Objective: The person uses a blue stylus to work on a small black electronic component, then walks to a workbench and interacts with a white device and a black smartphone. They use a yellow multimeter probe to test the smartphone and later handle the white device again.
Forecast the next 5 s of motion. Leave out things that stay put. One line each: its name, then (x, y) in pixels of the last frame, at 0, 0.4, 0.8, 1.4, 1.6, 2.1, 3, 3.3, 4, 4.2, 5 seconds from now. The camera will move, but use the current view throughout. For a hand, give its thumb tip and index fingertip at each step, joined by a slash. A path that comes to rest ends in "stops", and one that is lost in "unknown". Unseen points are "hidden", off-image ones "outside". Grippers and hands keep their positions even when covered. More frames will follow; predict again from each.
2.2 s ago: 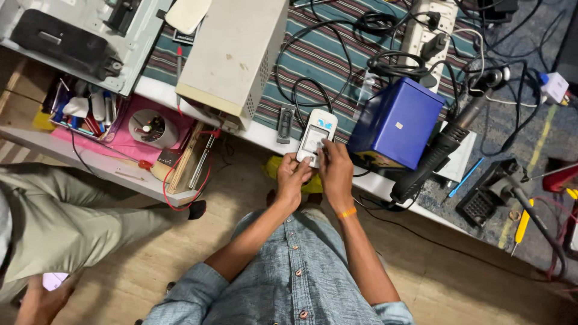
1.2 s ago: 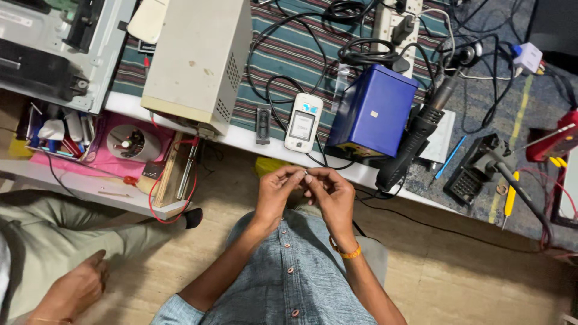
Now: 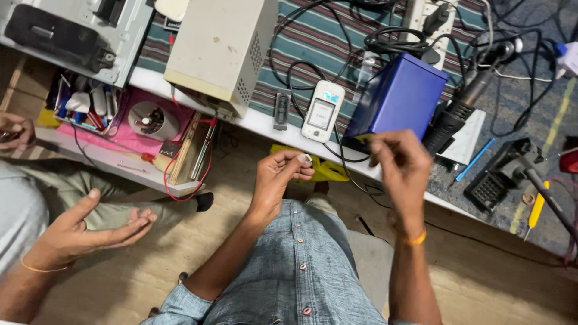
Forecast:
small SIM card: (308, 160) (321, 169) (320, 172) (325, 169) (327, 168) (320, 171) (298, 166) (315, 168) (327, 164) (294, 167) (33, 187)
left hand: (302, 157)/(308, 157) (314, 168)/(319, 168) (312, 170)/(316, 171) (317, 172)/(322, 168) (319, 173)/(324, 169) (314, 174)/(318, 168) (291, 174)/(287, 174) (313, 175)/(308, 174) (325, 164)/(325, 168) (290, 169)/(290, 170) (30, 191)/(36, 191)
right hand: (376, 143)/(375, 139) (332, 180)/(332, 171) (336, 180)/(336, 174) (332, 176)/(332, 168) (332, 175)/(331, 168) (326, 173)/(325, 169) (305, 167)/(304, 164) (319, 171)/(318, 170) (333, 166)/(329, 169) (296, 167)/(296, 171) (50, 190)/(52, 189)

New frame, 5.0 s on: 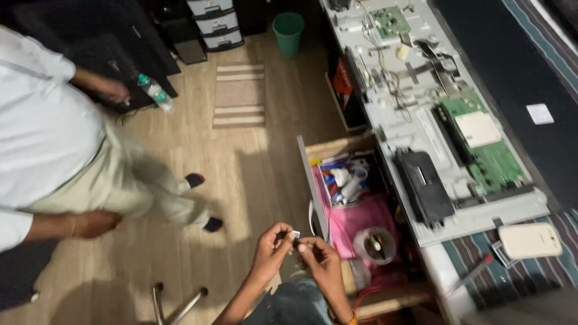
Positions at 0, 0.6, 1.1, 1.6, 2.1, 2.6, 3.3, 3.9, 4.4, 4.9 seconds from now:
small SIM card: (295, 235) (280, 4) outside (308, 55) (316, 227) outside outside outside outside outside
black smartphone: hidden outside outside outside (341, 305) outside hidden hidden hidden hidden
left hand: (292, 236)/(292, 237) (276, 2)/(278, 4) outside (309, 1)/(307, 2) (316, 220)/(317, 221) outside outside outside outside outside
right hand: (302, 250)/(299, 247) (300, 120)/(301, 121) (296, 69)/(297, 75) (307, 61)/(316, 66) (325, 306)/(350, 322) outside outside outside outside outside

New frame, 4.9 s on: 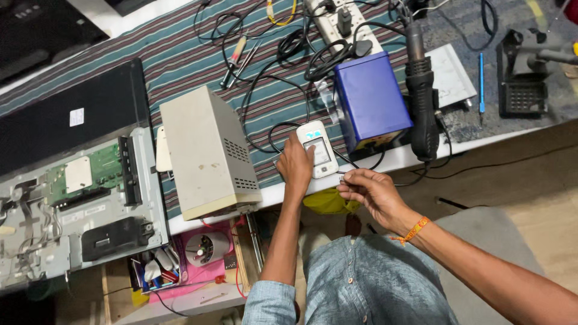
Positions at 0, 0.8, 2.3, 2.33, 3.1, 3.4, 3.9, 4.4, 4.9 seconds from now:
white smartphone: (317, 150) (319, 186) (324, 204) (324, 205) (328, 209) (330, 208) (334, 208) stops
small SIM card: (342, 179) hidden hidden hidden hidden hidden hidden hidden (329, 200)
left hand: (313, 147)/(296, 134) (305, 186)/(304, 175) (312, 205)/(306, 197) (313, 206)/(306, 197) (318, 212)/(310, 200) (321, 210)/(313, 199) stops
right hand: (352, 175)/(346, 177) (342, 181)/(340, 176) (328, 212)/(326, 200) (328, 213)/(326, 201) (333, 218)/(329, 203) (336, 216)/(332, 201) (343, 215)/(333, 200) (341, 214)/(335, 201) (334, 207)/(332, 189)

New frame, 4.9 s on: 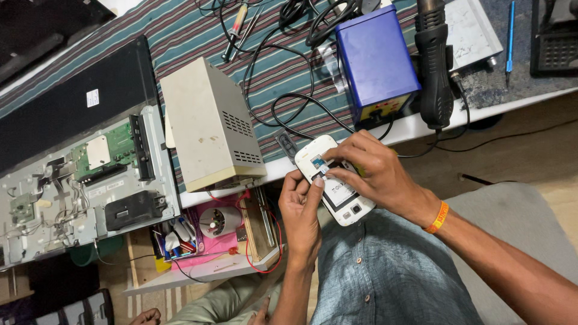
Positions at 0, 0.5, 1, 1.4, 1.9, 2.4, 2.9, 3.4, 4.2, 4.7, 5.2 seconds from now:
left hand: (319, 180)/(314, 170) (318, 181)/(314, 171) (314, 180)/(315, 168) (318, 179)/(318, 167) (316, 176)/(316, 160) (315, 177)/(314, 159) (314, 178)/(315, 158) (316, 176)/(313, 157) (317, 181)/(311, 159) (319, 181)/(313, 159) (321, 178)/(317, 158)
right hand: (329, 177)/(327, 159) (339, 183)/(327, 167) (332, 174)/(330, 142) (328, 179)/(325, 142) (326, 179)/(323, 137) (324, 178)/(324, 137) (326, 174)/(330, 135) (330, 173)/(330, 135) (328, 177)/(323, 155) (330, 176)/(322, 162) (331, 175)/(325, 164)

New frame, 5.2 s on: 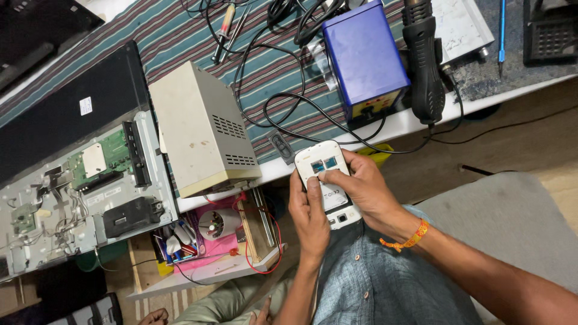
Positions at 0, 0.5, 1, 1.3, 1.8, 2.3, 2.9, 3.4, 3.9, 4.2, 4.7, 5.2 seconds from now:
white smartphone: (328, 185) (325, 186) (330, 182) (328, 182) (328, 184) (332, 183) (326, 185) (290, 221) (248, 254) (193, 252) (150, 236) (179, 199)
Samsung phone battery: hidden hidden hidden hidden hidden hidden hidden hidden (173, 152) (173, 152) (170, 137) (165, 112)
left hand: (312, 179)/(309, 158) (309, 179)/(308, 159) (315, 178)/(312, 157) (312, 176)/(312, 157) (312, 176)/(312, 157) (316, 174)/(313, 154) (310, 177)/(310, 160) (267, 218)/(281, 195) (218, 262)/(251, 225) (167, 263)/(193, 225) (126, 242)/(153, 210) (145, 200)/(176, 170)
right hand: (323, 174)/(316, 164) (321, 175)/(314, 164) (327, 173)/(321, 165) (322, 173)/(316, 163) (323, 172)/(315, 165) (328, 172)/(320, 162) (316, 173)/(312, 165) (307, 174)/(305, 167) (169, 129)/(169, 124) (159, 146)/(153, 155) (160, 156)/(157, 154) (175, 105)/(172, 111)

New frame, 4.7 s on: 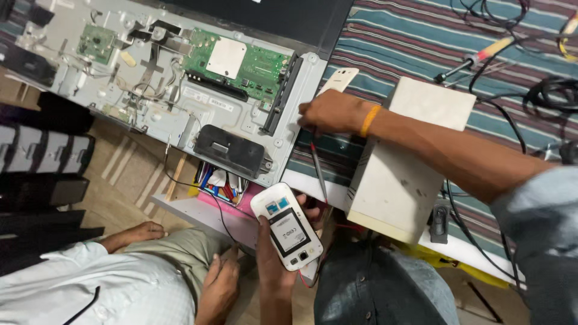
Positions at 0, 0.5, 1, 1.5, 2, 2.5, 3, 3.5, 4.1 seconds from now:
white smartphone: (286, 227) (370, 241) (523, 305) (505, 291) (503, 292) (501, 306) outside (440, 319) (481, 324)
Samsung phone battery: (376, 148) (466, 173) outside outside outside outside outside hidden hidden
left hand: (260, 215)/(298, 198) (345, 222)/(378, 202) (487, 262)/(544, 267) (474, 272)/(520, 253) (499, 283)/(503, 246) (469, 278)/(512, 275) (457, 322)/(488, 310) (438, 318)/(446, 295) (470, 323)/(475, 295)
right hand: (315, 129)/(311, 123) (471, 168)/(446, 158) (571, 303)/outside outside outside/(530, 321) outside outside outside outside

